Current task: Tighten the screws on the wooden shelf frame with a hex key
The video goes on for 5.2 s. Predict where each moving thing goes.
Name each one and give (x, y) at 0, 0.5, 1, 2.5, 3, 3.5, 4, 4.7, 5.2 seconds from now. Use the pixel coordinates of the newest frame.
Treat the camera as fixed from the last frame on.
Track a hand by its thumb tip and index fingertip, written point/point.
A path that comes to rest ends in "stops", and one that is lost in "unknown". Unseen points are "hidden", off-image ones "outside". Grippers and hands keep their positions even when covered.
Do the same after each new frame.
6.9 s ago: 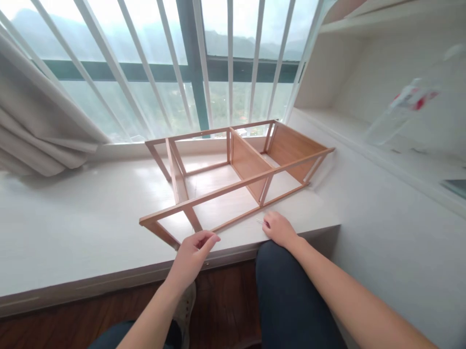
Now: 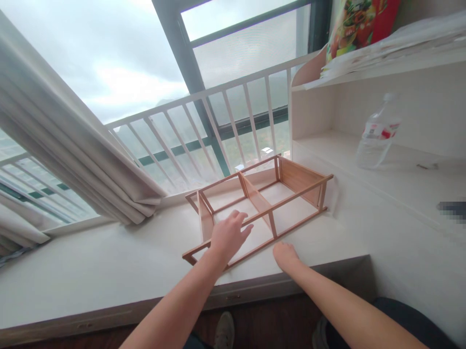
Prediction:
wooden three-tier shelf frame: (258, 204) (257, 205) (243, 212) (143, 200) (144, 227) (176, 238) (186, 245) (197, 250) (212, 245)
left hand: (249, 226)/(246, 220) (255, 217)/(253, 221) (234, 201)/(226, 208) (97, 247)/(103, 273) (121, 284)/(132, 294) (169, 286)/(181, 291) (190, 290)/(205, 298) (212, 284)/(227, 302) unknown
right hand: (270, 257)/(273, 249) (281, 254)/(284, 254) (293, 262)/(291, 259) (221, 272)/(228, 280) (232, 251)/(235, 257) unknown

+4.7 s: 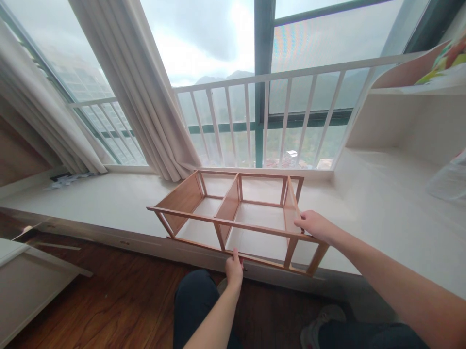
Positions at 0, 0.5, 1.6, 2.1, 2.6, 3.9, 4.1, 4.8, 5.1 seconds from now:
wooden three-tier shelf frame: (230, 213) (244, 214) (270, 209) stops
right hand: (296, 223)/(299, 230) (314, 219)/(317, 226) (346, 201)/(357, 204) (278, 321)/(270, 316) (276, 328)/(277, 337) (280, 303)/(276, 300) (280, 288)/(276, 286) (274, 230)/(272, 229) (275, 232)/(272, 231)

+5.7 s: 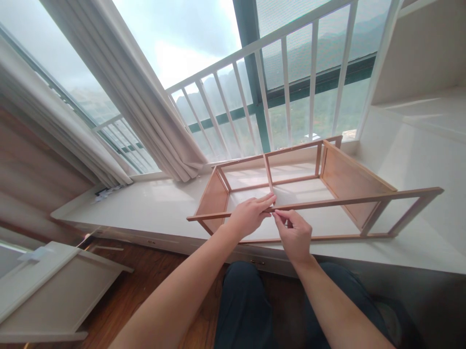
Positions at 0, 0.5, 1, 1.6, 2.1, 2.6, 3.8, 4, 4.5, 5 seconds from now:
small silver hex key: (275, 213) (274, 214) (271, 215) (285, 223) (286, 233) (288, 244) (279, 228) (280, 228) (278, 227) (280, 224)
left hand: (271, 214)/(278, 199) (270, 214)/(277, 198) (270, 216)/(276, 195) (274, 240)/(275, 243) (291, 238)/(290, 237) (287, 231)/(288, 237) (279, 216)/(282, 220) (279, 217)/(282, 220) (278, 215)/(281, 218) (277, 214)/(284, 217)
right hand: (276, 214)/(274, 213) (274, 215)/(274, 217) (274, 217)/(276, 219) (278, 226)/(282, 224) (291, 238)/(293, 217) (284, 240)/(287, 216) (283, 236)/(278, 232) (282, 237)/(277, 232) (281, 233)/(279, 229) (283, 231)/(281, 226)

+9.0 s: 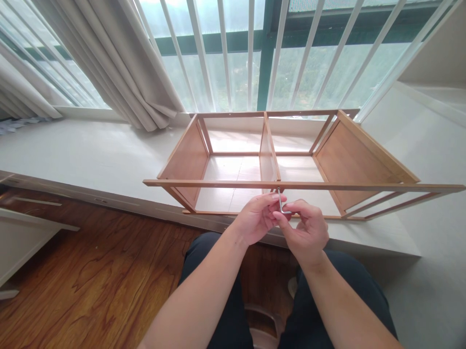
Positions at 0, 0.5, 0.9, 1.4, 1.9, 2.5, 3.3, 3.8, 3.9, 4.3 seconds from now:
right hand: (275, 214)/(286, 209) (277, 213)/(288, 209) (275, 213)/(282, 217) (275, 216)/(289, 208) (278, 215)/(289, 209) (277, 214)/(283, 216) (277, 216)/(285, 213) (275, 218)/(289, 210) stops

